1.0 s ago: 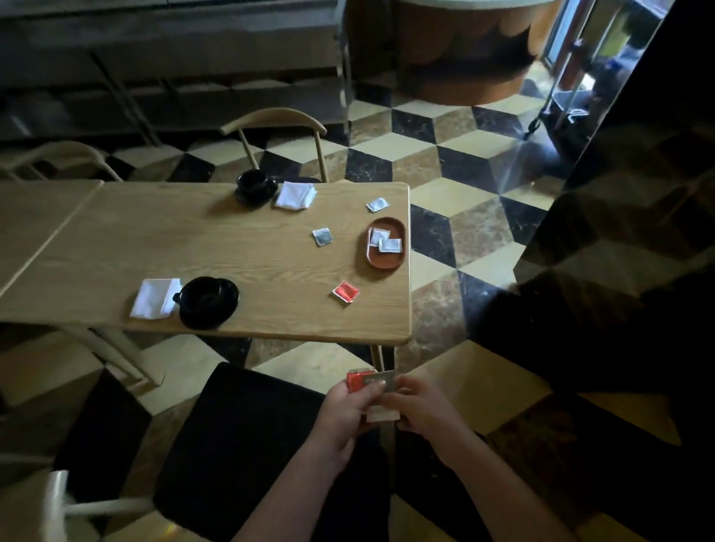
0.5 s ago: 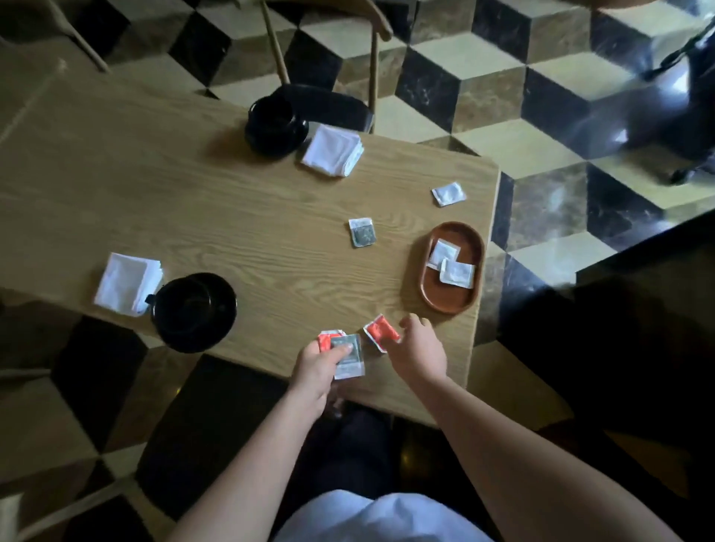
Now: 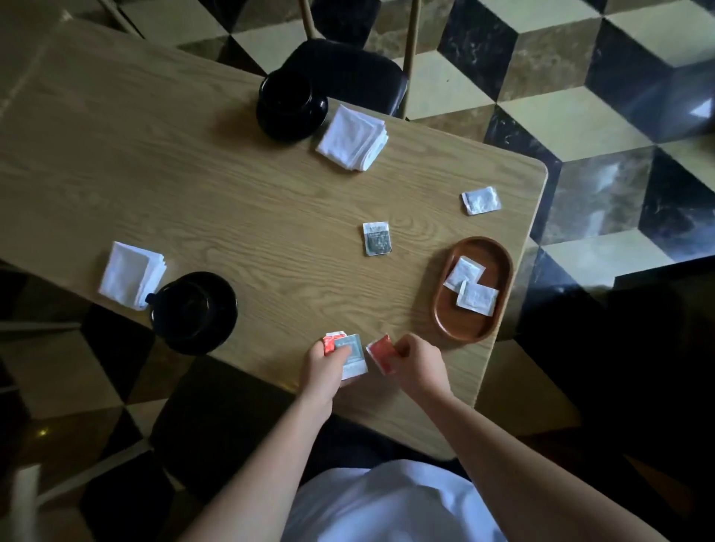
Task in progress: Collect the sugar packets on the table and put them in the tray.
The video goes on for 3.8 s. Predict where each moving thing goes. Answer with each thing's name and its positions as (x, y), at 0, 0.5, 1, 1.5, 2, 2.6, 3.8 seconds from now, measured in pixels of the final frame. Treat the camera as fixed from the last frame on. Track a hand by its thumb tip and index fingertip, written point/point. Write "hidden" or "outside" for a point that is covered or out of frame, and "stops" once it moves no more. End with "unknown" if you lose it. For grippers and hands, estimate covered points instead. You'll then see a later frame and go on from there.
stack of red and grey packets: (345, 354) (348, 282) (308, 275) (354, 257) (394, 247) (424, 254) (465, 308)
red sugar packet: (383, 354) (369, 283) (322, 270) (363, 256) hidden hidden (491, 302)
dark green and white packet: (377, 238) (377, 238) (373, 240) (383, 263) (421, 257) (454, 266) (476, 295)
white sugar packet: (480, 200) (480, 200) (480, 200) (480, 200) (476, 202) (479, 234) (486, 282)
left hand: (350, 351)/(350, 342) (372, 286)/(369, 282) (333, 274)/(327, 269) (375, 253)/(382, 253) (420, 253)/(417, 247) (451, 261)/(450, 256) (464, 299)/(451, 277)
right hand: (385, 352)/(399, 360) (394, 279)/(396, 284) (380, 239)/(383, 241) (392, 262)/(393, 262) (491, 213)/(481, 194) (472, 223)/(488, 237) (482, 284)/(495, 265)

